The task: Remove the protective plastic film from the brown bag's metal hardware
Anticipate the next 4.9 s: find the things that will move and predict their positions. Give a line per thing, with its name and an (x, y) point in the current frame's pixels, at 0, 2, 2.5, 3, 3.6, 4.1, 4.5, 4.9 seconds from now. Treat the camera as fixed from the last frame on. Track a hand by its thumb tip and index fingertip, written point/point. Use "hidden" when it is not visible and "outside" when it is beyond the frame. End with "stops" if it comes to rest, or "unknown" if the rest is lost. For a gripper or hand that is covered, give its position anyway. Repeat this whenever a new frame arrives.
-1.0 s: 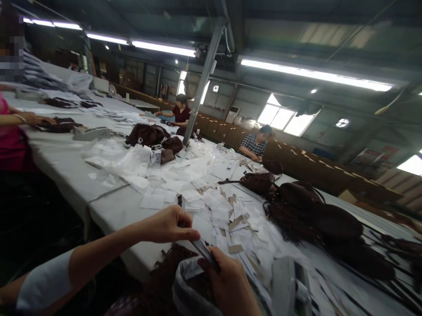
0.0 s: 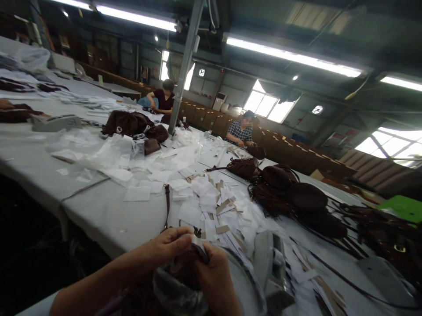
strap wrapped in white film: (194, 253) hidden hidden (262, 273) (201, 256) (190, 259) (180, 267) (187, 280)

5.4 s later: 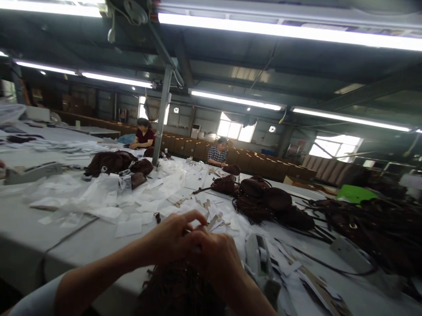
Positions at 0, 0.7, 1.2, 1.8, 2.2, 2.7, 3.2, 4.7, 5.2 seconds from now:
brown fringed bag: (177, 291) (175, 253) (173, 254) (177, 269) (172, 278) (166, 282) (160, 282) (149, 278) (149, 278)
strap wrapped in white film: (193, 239) (179, 212) (185, 226) (189, 229) (191, 227) (191, 232) (187, 231) (161, 223) (153, 240)
left hand: (206, 238)/(206, 229) (173, 185)/(171, 193) (194, 210)/(193, 212) (200, 229)/(200, 221) (195, 203)/(197, 208) (190, 200)/(195, 207) (184, 203)/(189, 208) (172, 207)/(170, 213) (164, 219)/(161, 220)
right hand: (183, 250)/(188, 236) (197, 217)/(186, 225) (186, 229)/(189, 232) (188, 233)/(191, 233) (190, 232)/(194, 235) (192, 234)/(195, 237) (191, 232)/(192, 234) (194, 230)/(193, 216) (185, 229)/(193, 237)

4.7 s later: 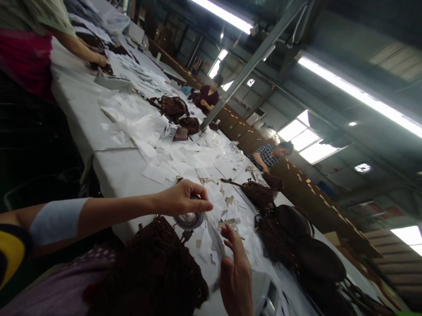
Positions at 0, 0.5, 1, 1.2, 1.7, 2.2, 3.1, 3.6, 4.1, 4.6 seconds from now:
strap wrapped in white film: (189, 216) (170, 221) (182, 223) (178, 237) (193, 236) (193, 241) (183, 259) (182, 275) (183, 284) (190, 259)
left hand: (214, 208)/(205, 210) (195, 211)/(189, 206) (179, 185)/(179, 200) (190, 211)/(191, 219) (215, 217)/(211, 218) (197, 203)/(194, 212) (199, 251)/(199, 244) (187, 266)/(178, 272) (184, 278)/(182, 284) (184, 245)/(179, 256)
right hand: (225, 258)/(225, 227) (210, 237)/(213, 250) (187, 230)/(185, 223) (178, 245)/(181, 237) (210, 243)/(209, 226) (200, 246)/(194, 244) (178, 259)/(184, 255) (181, 281)/(186, 273) (185, 293)/(187, 278) (214, 260)/(210, 249)

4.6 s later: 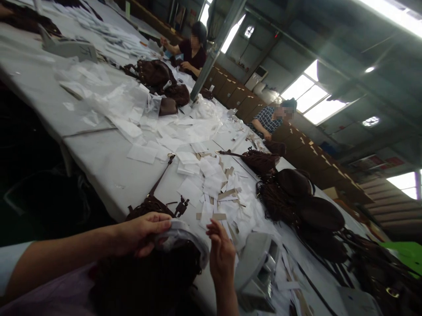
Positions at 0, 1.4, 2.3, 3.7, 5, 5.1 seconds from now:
strap wrapped in white film: (181, 237) (181, 235) (178, 252) (170, 259) stops
white and brown cardboard strip: (212, 217) (183, 258) (173, 231) (172, 246) (168, 250) (168, 252)
left hand: (172, 224)/(170, 234) (175, 215)/(171, 230) (171, 244)/(171, 218) (165, 263)/(171, 264) (169, 242)/(160, 260) (168, 254)/(162, 266)
right hand: (211, 232)/(208, 222) (186, 272)/(187, 272) (171, 253)/(166, 251) (168, 269)/(171, 249) (161, 278)/(157, 267) (163, 275)/(160, 262)

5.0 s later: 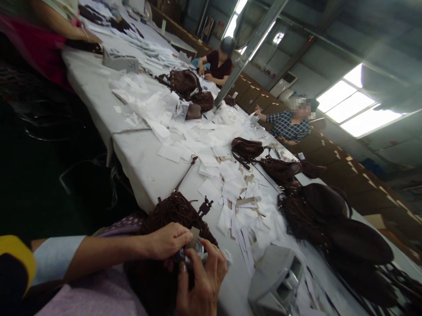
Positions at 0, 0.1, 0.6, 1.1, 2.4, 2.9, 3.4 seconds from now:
white and brown cardboard strip: (193, 241) (194, 243) (192, 254) (193, 251) (183, 248) (183, 246) (194, 254)
left hand: (195, 233)/(186, 248) (196, 244)/(189, 254) (191, 264)/(192, 262) (196, 252)/(185, 261) (191, 249)/(184, 254) (192, 247)/(185, 253) (199, 261)/(197, 261)
right hand: (189, 263)/(186, 253) (190, 261)/(188, 250) (199, 257)/(204, 236) (201, 257)/(191, 247) (293, 314)/(285, 313) outside (208, 296)/(198, 294)

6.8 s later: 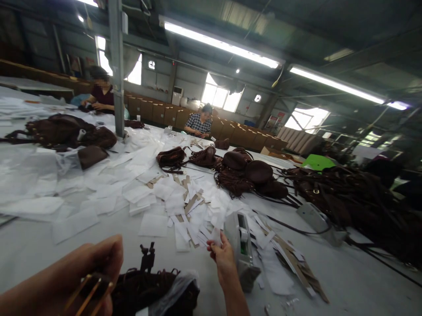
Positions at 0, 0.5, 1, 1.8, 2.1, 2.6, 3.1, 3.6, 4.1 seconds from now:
brown fringed bag: hidden outside outside (104, 314) (103, 312) outside outside outside outside
small translucent white wrapping sheet: hidden (140, 267) (135, 249) (142, 254) (142, 255) (144, 258) (130, 273) (143, 265) (151, 295)
right hand: (211, 237)/(216, 229) (139, 284)/(138, 250) (139, 247)/(141, 231) (146, 249)/(152, 248) (149, 248)/(154, 245) (150, 248)/(156, 242) (136, 257)/(135, 263) (135, 278)/(135, 281) (159, 274)/(162, 270)

